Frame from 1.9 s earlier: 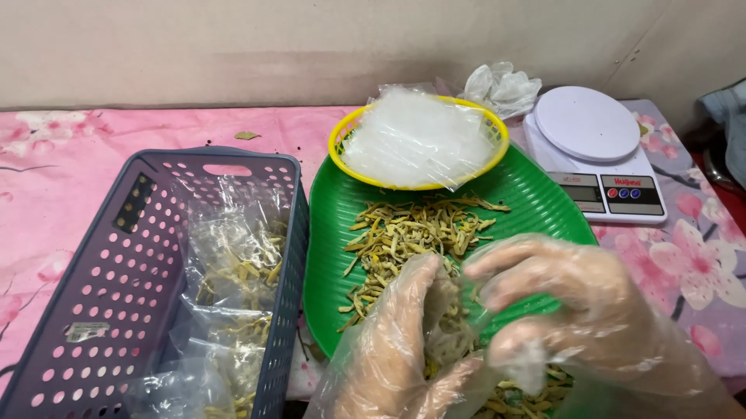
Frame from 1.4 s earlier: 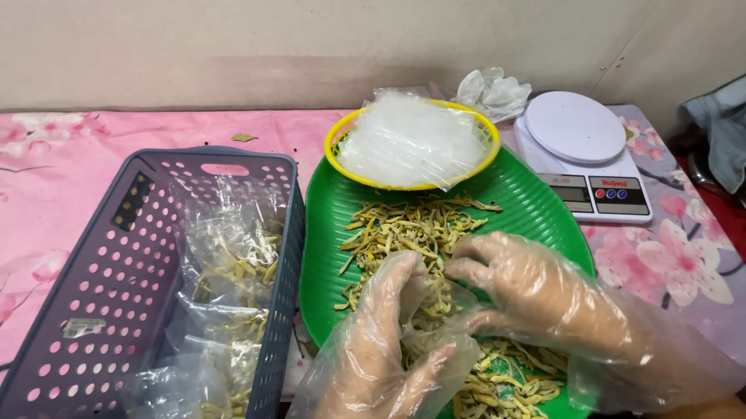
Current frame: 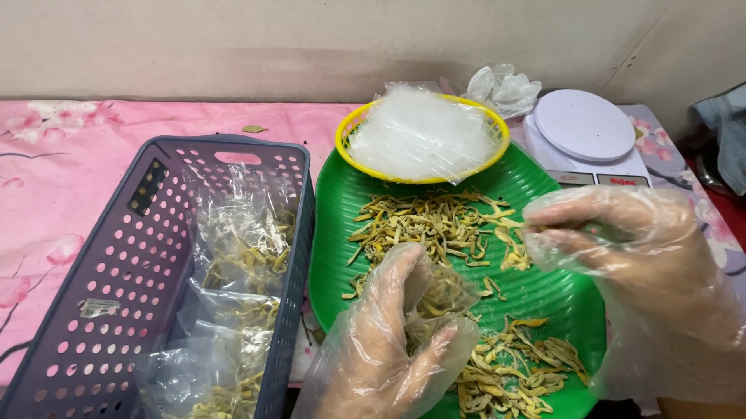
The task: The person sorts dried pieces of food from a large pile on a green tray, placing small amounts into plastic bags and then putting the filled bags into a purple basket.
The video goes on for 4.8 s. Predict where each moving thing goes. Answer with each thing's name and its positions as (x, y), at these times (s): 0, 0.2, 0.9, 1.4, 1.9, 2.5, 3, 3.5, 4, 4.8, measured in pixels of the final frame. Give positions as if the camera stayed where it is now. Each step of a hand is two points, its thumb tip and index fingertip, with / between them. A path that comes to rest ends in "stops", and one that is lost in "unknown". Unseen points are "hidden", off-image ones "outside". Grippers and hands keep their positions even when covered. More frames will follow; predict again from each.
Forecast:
pinch of dried food strips: (513, 241) (520, 259) (509, 269) (509, 269) (509, 269) (509, 269) (509, 269) (509, 269) hidden hidden
pinch of dried food strips: hidden hidden hidden (491, 279) (528, 269) (436, 281) hidden hidden hidden hidden
left hand: (451, 332)/(415, 251) (451, 333)/(415, 251) (452, 333)/(415, 251) (456, 336)/(415, 253) (459, 335)/(420, 252) (470, 332)/(441, 264) (450, 332)/(429, 262) (461, 339)/(437, 265) (459, 334)/(435, 263) (464, 340)/(434, 263)
right hand: (544, 239)/(538, 220) (544, 248)/(539, 232) (532, 274)/(526, 272) (501, 289)/(496, 272) (553, 273)/(543, 258) (458, 317)/(450, 290) (561, 287)/(536, 275) (509, 341)/(505, 331) (530, 273)/(540, 254) (512, 338)/(498, 284)

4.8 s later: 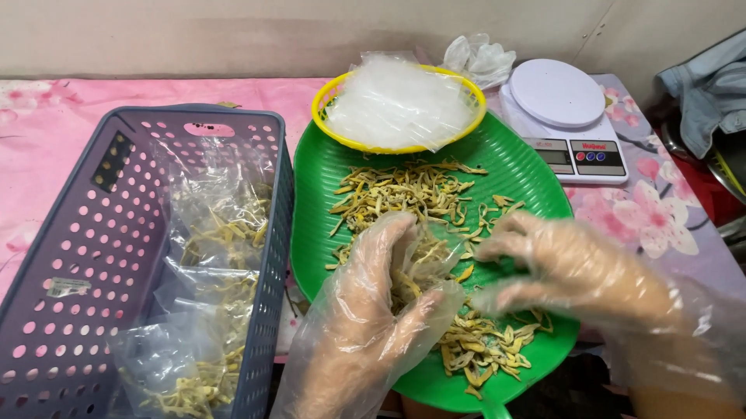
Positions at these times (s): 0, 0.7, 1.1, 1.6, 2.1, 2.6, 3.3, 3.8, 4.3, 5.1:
small clear plastic bag: (424, 267) (428, 265) (430, 269) (428, 269) (425, 272) (420, 285) (442, 285) (442, 294) (447, 260) (437, 264)
pinch of dried food strips: hidden hidden (472, 274) (476, 238) (447, 221) (423, 279) hidden hidden hidden hidden
left hand: (445, 295)/(413, 224) (446, 294)/(413, 225) (444, 295)/(417, 227) (448, 300)/(417, 226) (444, 302)/(416, 228) (451, 302)/(427, 239) (414, 267)/(421, 273) (409, 268)/(418, 282) (404, 276)/(405, 281) (440, 293)/(463, 279)
right hand: (492, 299)/(478, 249) (481, 288)/(482, 273) (493, 283)/(492, 274) (502, 262)/(501, 235) (466, 232)/(464, 215) (453, 281)/(435, 262) (479, 257)/(470, 272) (469, 304)/(436, 290) (476, 248)/(481, 254) (477, 251)/(479, 251)

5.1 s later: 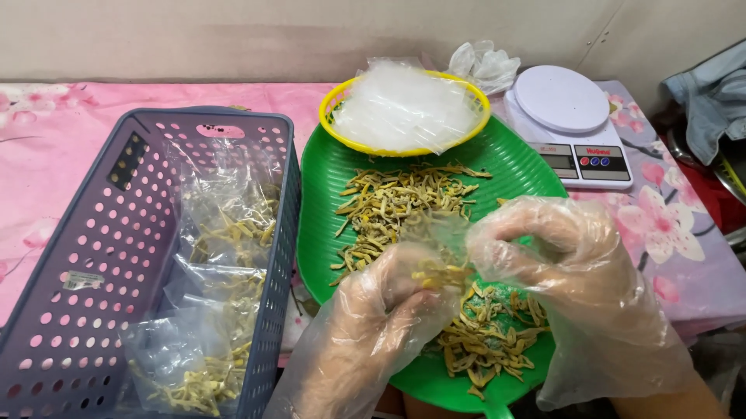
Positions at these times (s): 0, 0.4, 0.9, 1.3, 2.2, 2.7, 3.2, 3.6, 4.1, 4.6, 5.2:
small clear plastic bag: (441, 262) (439, 278) (439, 257) (440, 255) (464, 273) (461, 277) (461, 282) (457, 279) (447, 282) (436, 290) (459, 294)
pinch of dried food strips: hidden hidden hidden hidden (491, 223) (484, 222) (477, 240) (483, 238) (434, 281) hidden hidden
left hand: (443, 289)/(465, 277) (445, 300)/(456, 277) (431, 286)/(448, 280) (434, 287)/(453, 277) (446, 302)/(458, 294) (451, 307)/(455, 303) (453, 308)/(454, 308) (451, 305)/(455, 304) (438, 296)/(446, 307) (429, 296)/(453, 280) (437, 290)/(449, 297)
right hand: (480, 250)/(482, 251) (471, 280)/(469, 280) (490, 238)/(483, 230) (478, 270)/(476, 265) (539, 251)/(526, 214) (535, 216)/(513, 215) (518, 231)/(497, 212) (506, 217)/(497, 218) (474, 302)/(440, 272) (456, 316)/(412, 242) (463, 264)/(454, 255)

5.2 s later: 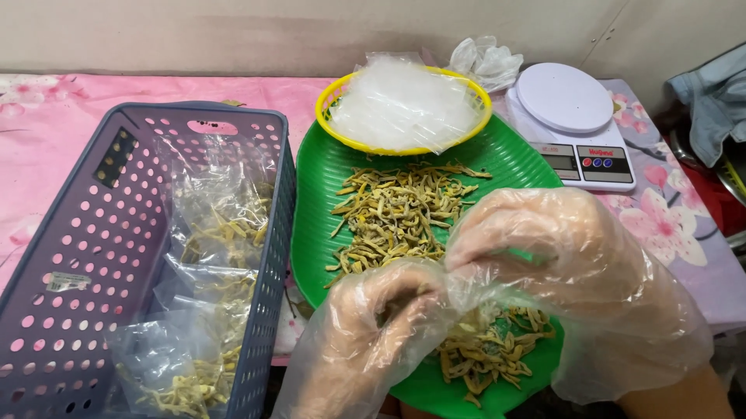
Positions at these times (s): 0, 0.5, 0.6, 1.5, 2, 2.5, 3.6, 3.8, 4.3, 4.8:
small clear plastic bag: (459, 300) (450, 302) (440, 306) (123, 283) (190, 275) stops
small clear plastic bag: hidden hidden hidden hidden hidden hidden (402, 102) (402, 102) (416, 114) (454, 172)
left hand: (438, 298)/(449, 304) (427, 307)/(437, 313) (411, 315)/(425, 312) (99, 281)/(95, 315) (167, 279)/(88, 280) (462, 295)/(436, 299) (405, 164)/(375, 98) (397, 177)/(385, 127) (397, 205)/(391, 148) (430, 225)/(411, 174)
right hand: (465, 270)/(455, 261) (455, 285)/(456, 259) (450, 293)/(449, 267) (460, 308)/(449, 295) (454, 308)/(445, 292) (459, 146)/(465, 144) (419, 110)/(427, 103) (426, 125)/(422, 88) (433, 110)/(435, 107) (515, 196)/(508, 203)

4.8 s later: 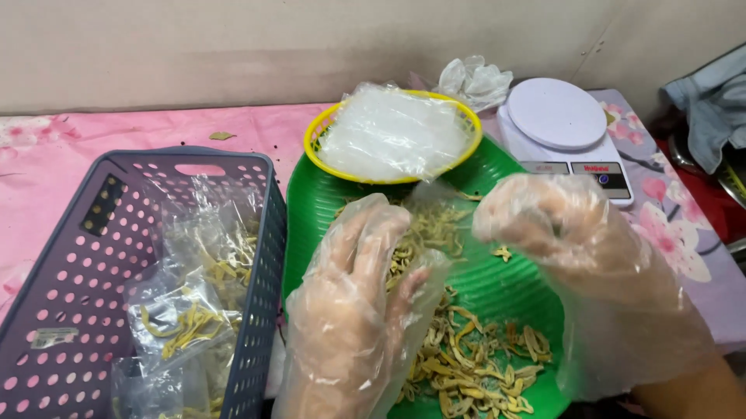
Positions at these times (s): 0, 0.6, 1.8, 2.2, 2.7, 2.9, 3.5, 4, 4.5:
small clear plastic bag: (441, 218) (450, 310) (465, 340) (464, 337) (472, 369) (479, 365) (452, 326) (453, 343) (423, 313)
left hand: (422, 265)/(400, 214) (423, 311)/(429, 268) (431, 350)/(448, 324) (427, 323)/(442, 315) (457, 352)/(461, 345) (474, 353)/(478, 335) (449, 344)/(440, 257) (467, 374)/(437, 325) (441, 334)/(407, 318)
right hand: (506, 236)/(499, 241) (492, 310)/(475, 291) (491, 383)/(511, 325) (488, 376)/(496, 337) outside/(482, 396) outside/(428, 382) (485, 381)/(440, 358) (493, 398)/(448, 355) (479, 298)/(464, 276)

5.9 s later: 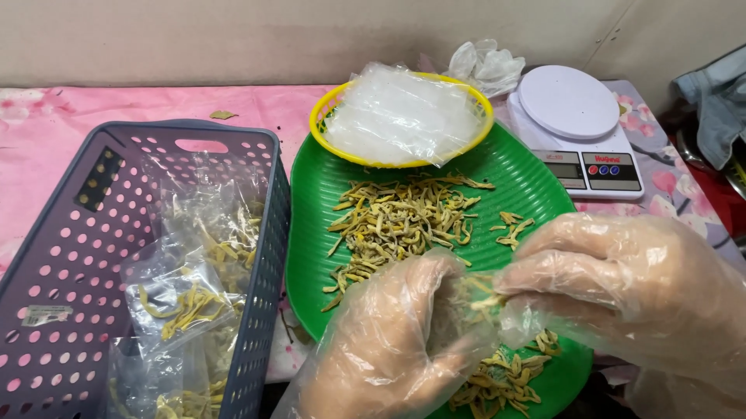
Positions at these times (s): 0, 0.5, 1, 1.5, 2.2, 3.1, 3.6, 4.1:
small clear plastic bag: (460, 312) (452, 304) (434, 298) (439, 294) (433, 295) (423, 288) (427, 293) (446, 303)
pinch of dried food strips: (485, 296) (461, 304) (436, 298) (439, 297) (430, 299) (421, 293) (418, 298) (444, 310)
pinch of dried food strips: hidden hidden hidden (509, 263) (509, 253) (487, 255) (476, 257) (463, 285)
left hand: (483, 335)/(460, 292) (469, 321)/(447, 295) (456, 304)/(431, 283) (456, 311)/(439, 270) (454, 314)/(432, 258) (447, 306)/(424, 248) (443, 311)/(423, 256) (473, 327)/(451, 266)
right hand: (525, 302)/(503, 283) (558, 260)/(513, 246) (469, 321)/(465, 293) (532, 275)/(527, 243) (521, 240)/(516, 235) (464, 278)/(446, 250) (501, 271)/(490, 244) (502, 283)/(479, 270)

